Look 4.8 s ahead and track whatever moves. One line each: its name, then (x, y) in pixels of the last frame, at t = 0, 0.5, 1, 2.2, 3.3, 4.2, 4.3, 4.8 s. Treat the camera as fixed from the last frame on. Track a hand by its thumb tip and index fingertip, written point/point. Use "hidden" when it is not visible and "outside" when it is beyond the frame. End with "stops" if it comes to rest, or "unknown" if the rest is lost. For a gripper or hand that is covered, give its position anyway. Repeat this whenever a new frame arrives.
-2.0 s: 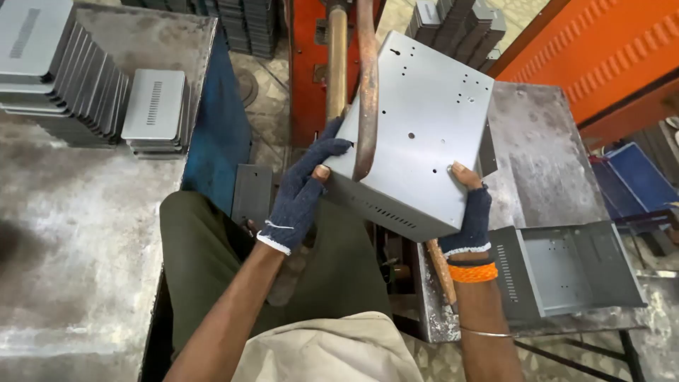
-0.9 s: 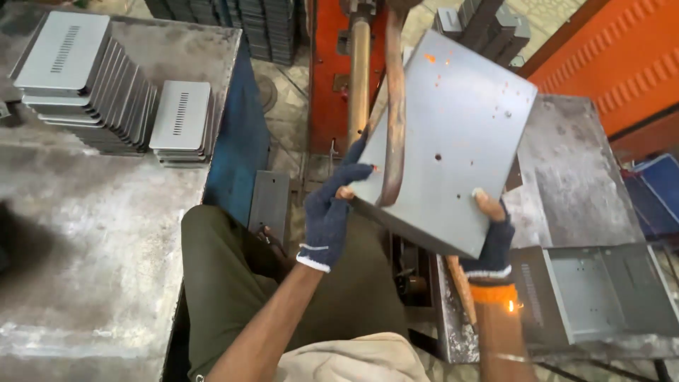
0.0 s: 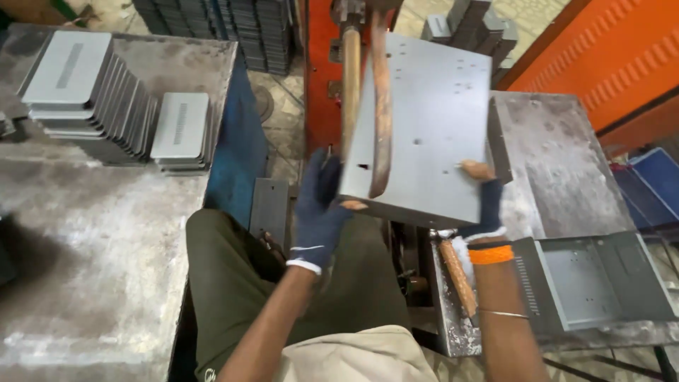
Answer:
grey metal enclosure with vented ends: (422, 133) (389, 134) (357, 125) (403, 191) (446, 181) (443, 164) (444, 163) (436, 166)
left hand: (370, 204)/(322, 151) (332, 212)/(310, 172) (291, 190)/(275, 161) (377, 188)/(352, 145) (374, 206)/(365, 150) (371, 188)/(360, 126) (369, 179)/(357, 121) (329, 158)/(361, 136)
right hand: (468, 183)/(467, 161) (436, 163)/(425, 155) (405, 168)/(408, 144) (404, 145)/(414, 155) (422, 162)/(436, 175) (415, 135)/(429, 163) (412, 131)/(429, 159) (408, 145)/(422, 161)

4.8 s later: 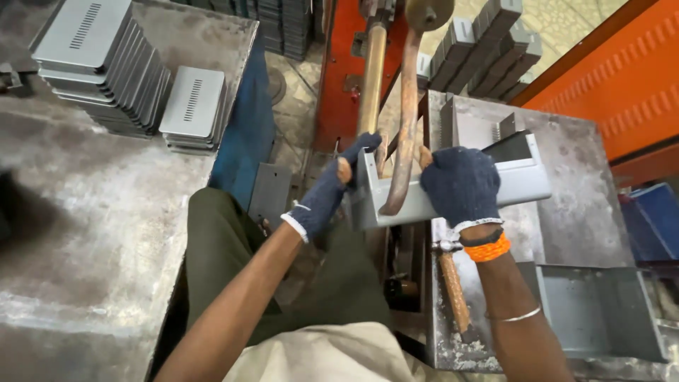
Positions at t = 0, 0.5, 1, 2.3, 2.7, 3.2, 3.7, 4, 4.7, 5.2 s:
grey metal enclosure with vented ends: (451, 183) (467, 202) (395, 247) (442, 237) (444, 238) (437, 239) (389, 276) (369, 273) (316, 215) (318, 155)
ball-peen hammer with wooden handle: (453, 286) (453, 286) hidden outside outside (428, 376) outside outside (473, 272) (486, 297)
left hand: (344, 162)/(378, 141) (343, 145)/(379, 151) (327, 239)/(324, 226) (363, 238)/(371, 255) (369, 245)/(380, 247) (370, 242)/(377, 268) (385, 237)/(380, 273) (373, 235)/(368, 269) (365, 198)/(347, 223) (374, 156)/(355, 162)
right hand: (425, 157)/(436, 174) (432, 166)/(450, 192) (451, 259)/(450, 287) outside outside (417, 364)/(415, 362) (506, 369)/outside (448, 338)/(438, 344) (455, 259)/(476, 245) (402, 216)/(424, 164)

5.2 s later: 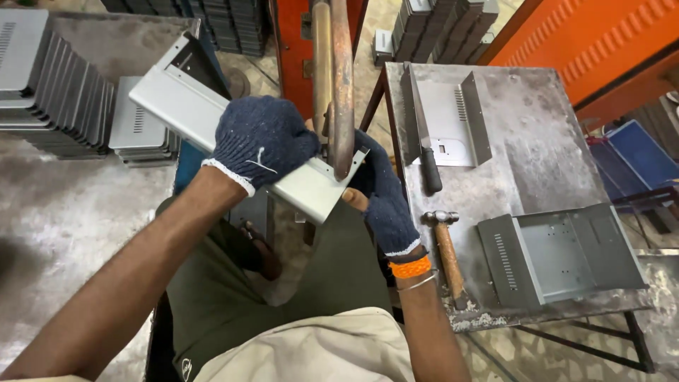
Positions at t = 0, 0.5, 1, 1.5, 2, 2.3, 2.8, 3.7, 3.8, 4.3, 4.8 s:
grey metal enclosure with vented ends: (244, 138) (238, 127) (237, 133) (234, 137) (241, 137) (245, 136) (252, 131) (263, 228) (265, 229) (284, 230) (289, 232)
ball-peen hammer with wooden handle: (448, 255) (448, 255) (448, 255) (448, 255) (448, 255) (448, 255) (448, 255) (446, 238) (446, 246) (440, 302) (435, 292)
left hand: (306, 130)/(291, 140) (305, 126)/(292, 128) (300, 126)/(289, 130) (300, 129)/(290, 135) (307, 129)/(290, 139) (310, 126)/(295, 127) (319, 128)/(303, 128) (312, 197)/(304, 224) (308, 199)/(305, 223) (325, 202)/(321, 220) (333, 203)/(326, 230)
right hand: (336, 184)/(354, 130) (329, 177)/(350, 130) (331, 178)/(345, 129) (331, 179)/(344, 128) (337, 168)/(343, 124) (397, 140)/(347, 114) (405, 147)/(345, 128) (444, 236)/(452, 227) (448, 245)/(447, 230) (438, 295)/(432, 274) (422, 276)/(422, 273)

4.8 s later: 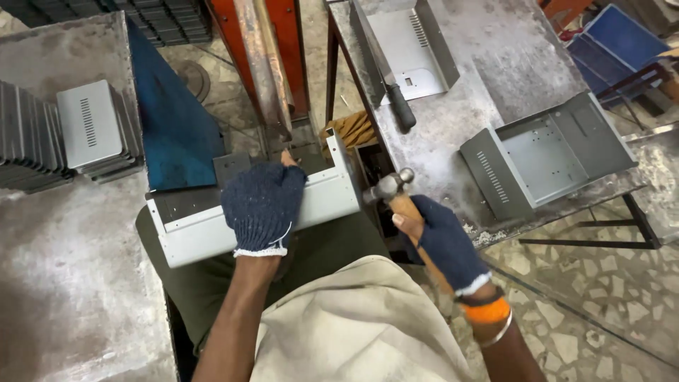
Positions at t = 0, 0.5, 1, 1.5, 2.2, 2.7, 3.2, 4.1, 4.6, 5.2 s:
grey metal enclosure with vented ends: (255, 205) (298, 220) (533, 179) (561, 157) (557, 150) stops
ball-peen hammer with wooden handle: (414, 228) (427, 188) (423, 201) stops
flat file with black handle: (386, 72) (386, 72) (386, 72) (386, 72) (380, 69) (371, 81) (303, 164) (307, 184) (291, 176) (295, 171)
left hand: (286, 163)/(286, 192) (336, 180)/(314, 214) (576, 298)/(577, 251) (487, 255)/(488, 245) (389, 177)/(392, 185) (209, 110)/(201, 98) (255, 31)/(270, 35) (283, 108)/(280, 107) (259, 99)/(268, 113) (261, 91)/(286, 102)
right hand: (395, 215)/(397, 213) (425, 196)/(430, 169) outside (607, 169)/(615, 196) (386, 114)/(399, 87) (381, 154)/(374, 124) (297, 180)/(294, 163) (314, 242)/(312, 253) (310, 238)/(296, 240) (328, 280)/(320, 213)

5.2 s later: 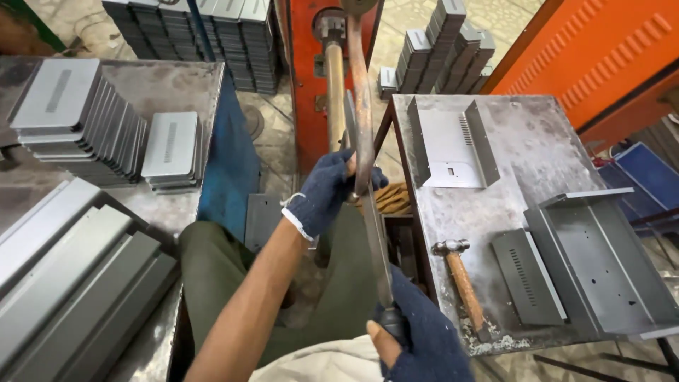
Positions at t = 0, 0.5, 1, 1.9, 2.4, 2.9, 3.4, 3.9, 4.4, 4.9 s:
flat file with black handle: (372, 228) (372, 233) (337, 198) (345, 179) (353, 183) (334, 184) (377, 200) (295, 190) (320, 190) (387, 165)
left hand: (357, 156)/(372, 168) (351, 164)/(360, 154) (300, 131)/(311, 126) (309, 141)/(316, 122) (299, 169)/(303, 163) (278, 185)/(278, 182) (335, 230)/(329, 212) (226, 210)/(209, 211) (246, 176)/(242, 187) (346, 121)/(344, 117)
right hand: (381, 336)/(383, 270) (378, 340)/(378, 279) (359, 299)/(357, 256) (400, 262)/(386, 228) (478, 232)/(442, 200) (452, 210)/(416, 186) (501, 169)/(483, 137) (391, 149)/(394, 132) (427, 202)/(438, 202) (430, 249)/(427, 231)

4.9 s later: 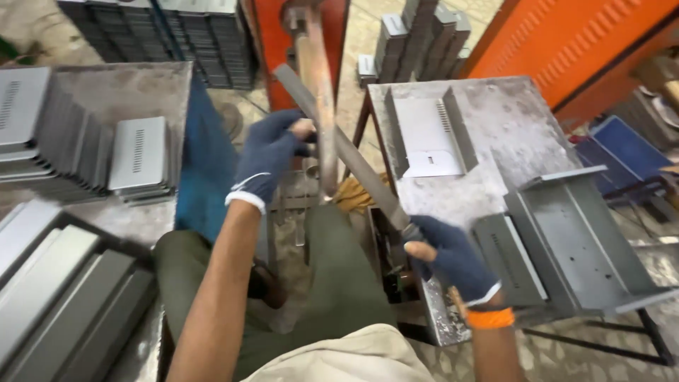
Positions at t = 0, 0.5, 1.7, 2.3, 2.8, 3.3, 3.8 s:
flat file with black handle: (355, 164) (421, 156) (400, 157) stops
grey folded sheet-metal chassis: (23, 231) hidden outside (33, 181) (167, 150) (195, 154) (153, 165)
small grey vented end plate: (139, 152) (139, 152) (139, 152) (133, 145) (129, 139) (125, 131) (130, 220)
left hand: (309, 122)/(308, 117) (278, 191)/(278, 198) (37, 264)/outside (171, 211)/(124, 146) (150, 142)/(113, 157) (115, 147)/(99, 144) (120, 224)/(150, 218)
right hand: (408, 245)/(404, 225) (426, 200)/(432, 185) (216, 258)/(208, 252) (189, 211)/(168, 144) (223, 194)/(247, 169) (236, 196)/(264, 171) (207, 195)/(253, 164)

